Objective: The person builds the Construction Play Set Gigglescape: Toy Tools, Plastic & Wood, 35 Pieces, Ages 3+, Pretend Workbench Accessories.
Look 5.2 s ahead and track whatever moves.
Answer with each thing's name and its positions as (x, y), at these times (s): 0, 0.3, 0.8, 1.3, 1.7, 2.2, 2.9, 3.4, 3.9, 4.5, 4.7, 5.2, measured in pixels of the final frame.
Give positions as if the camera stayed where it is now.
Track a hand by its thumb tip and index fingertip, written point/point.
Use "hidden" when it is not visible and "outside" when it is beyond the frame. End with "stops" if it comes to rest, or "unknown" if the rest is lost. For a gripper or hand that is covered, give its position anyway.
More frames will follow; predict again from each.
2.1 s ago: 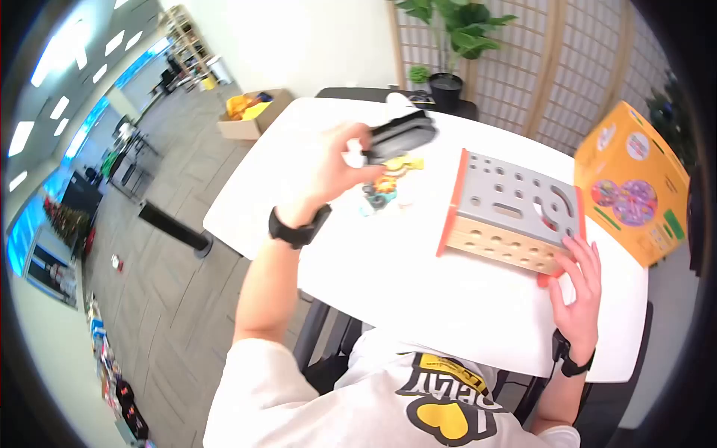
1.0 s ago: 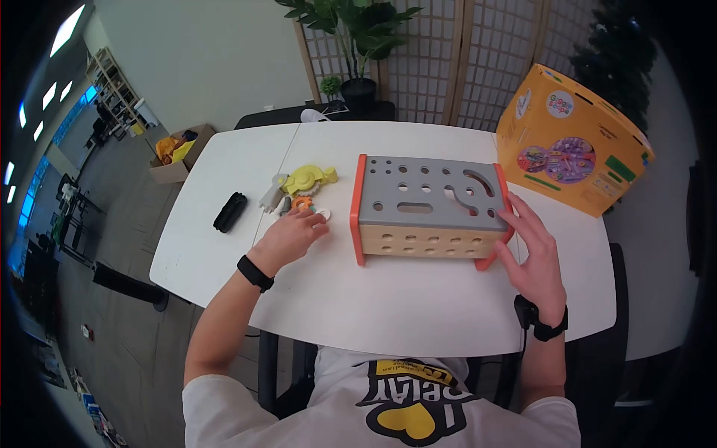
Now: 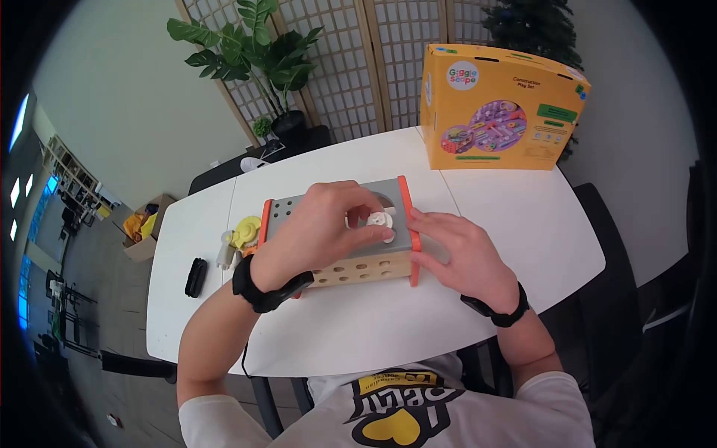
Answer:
white toy bolt: (380, 223) (391, 216) (392, 219) (391, 225) (394, 222) (392, 223) (394, 224) (390, 229) (397, 226) (396, 226) (392, 230) (397, 227)
left hand: (386, 237)/(375, 215) (398, 230)/(386, 207) (389, 233)/(403, 215) (366, 225)/(395, 226) (389, 220)/(391, 210) (379, 218)/(389, 211) (393, 217)/(394, 218) (381, 230)/(399, 228) (395, 232)/(390, 220) (392, 224)/(389, 217) (386, 231)/(394, 228) (394, 223)/(386, 216)

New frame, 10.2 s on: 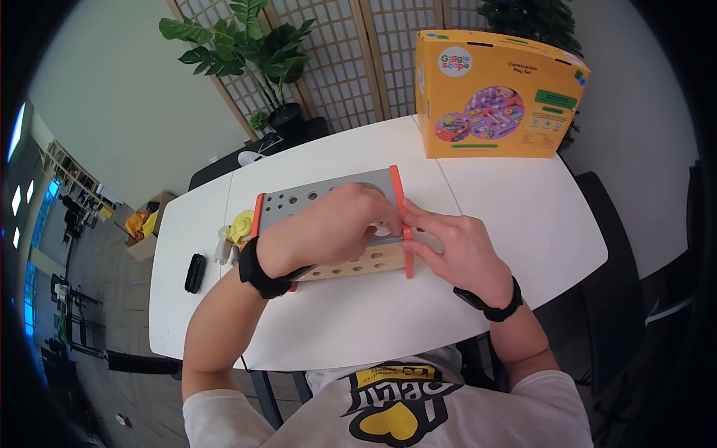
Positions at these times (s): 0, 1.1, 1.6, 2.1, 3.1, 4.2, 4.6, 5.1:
white toy bolt: (381, 228) (369, 242) stops
gray toy bolt: hidden (233, 257) (233, 257) (233, 257) (233, 257) (227, 255) (231, 255) (315, 283)
left hand: (375, 232)/(390, 228) (361, 260)/(370, 231) (320, 267)/(334, 242) (321, 261)/(335, 233) (325, 250)/(330, 228) (232, 257)/(227, 253) (234, 260)/(231, 253) (314, 293)/(314, 281)
right hand: (407, 245)/(406, 217) (415, 259)/(403, 223) (409, 288)/(404, 252) (409, 288)/(405, 246) (412, 275)/(409, 235) stops

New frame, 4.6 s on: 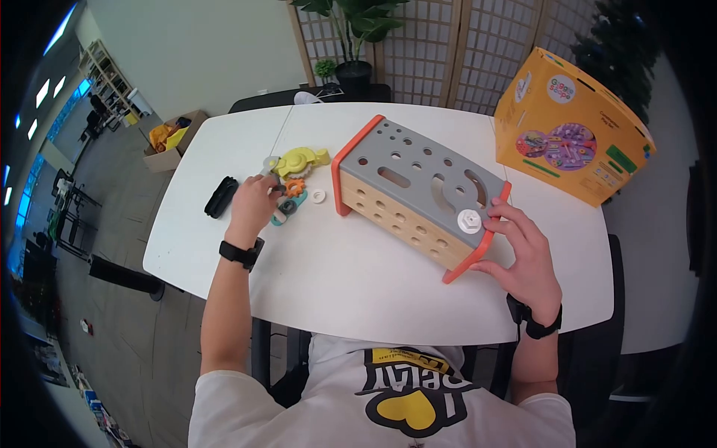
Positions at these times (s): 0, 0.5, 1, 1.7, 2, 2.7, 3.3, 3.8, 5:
wooden toy workbench with red ends: (419, 195) (419, 195) (420, 196) (431, 190) (435, 198) (441, 232) (435, 236) (441, 237) (444, 241)
gray toy bolt: (277, 188) (401, 246) (423, 234) (396, 217) (396, 217) (396, 217) (396, 217) (396, 217) hidden
gray toy nut: (288, 206) (288, 206) (288, 206) (288, 206) (288, 206) (288, 206) (288, 206) (290, 203) (427, 196)
left hand: (277, 194)/(276, 187) (379, 256)/(386, 243) (410, 236)/(397, 227) (360, 235)/(356, 190) (358, 270)/(356, 177) (369, 284)/(353, 223) (378, 309)/(360, 285) (292, 216)/(287, 205) (414, 217)/(416, 192)
right hand: (474, 269)/(489, 228) (476, 268)/(489, 228) (475, 265)/(485, 228) (469, 284)/(478, 242) (491, 287)/(503, 224) (517, 220)/(506, 171) (472, 167)/(450, 144) (452, 163)/(432, 146) (428, 221)/(424, 179)

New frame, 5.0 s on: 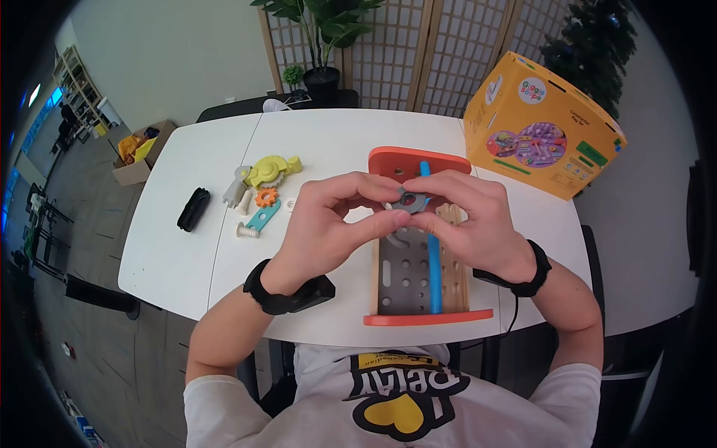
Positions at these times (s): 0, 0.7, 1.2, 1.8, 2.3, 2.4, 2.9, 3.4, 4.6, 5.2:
gray toy bolt: hidden (372, 230) (381, 229) (384, 229) (387, 230) (387, 230) (389, 227) (391, 228) hidden hidden
gray toy nut: (409, 200) (449, 224) (410, 228) (399, 229) stops
left hand: (398, 222)/(398, 196) (355, 223)/(354, 227) (367, 225)/(363, 222) (379, 228)/(365, 229) (381, 228)/(367, 229) stops
right hand: (411, 225)/(406, 183) (461, 231)/(448, 208) (416, 238)/(416, 224) (400, 228)/(405, 225) (401, 227)/(404, 231) (401, 225)/(404, 229) (404, 229)/(405, 230) (400, 235)/(406, 241) (399, 228)/(401, 225) (392, 223)/(401, 234)

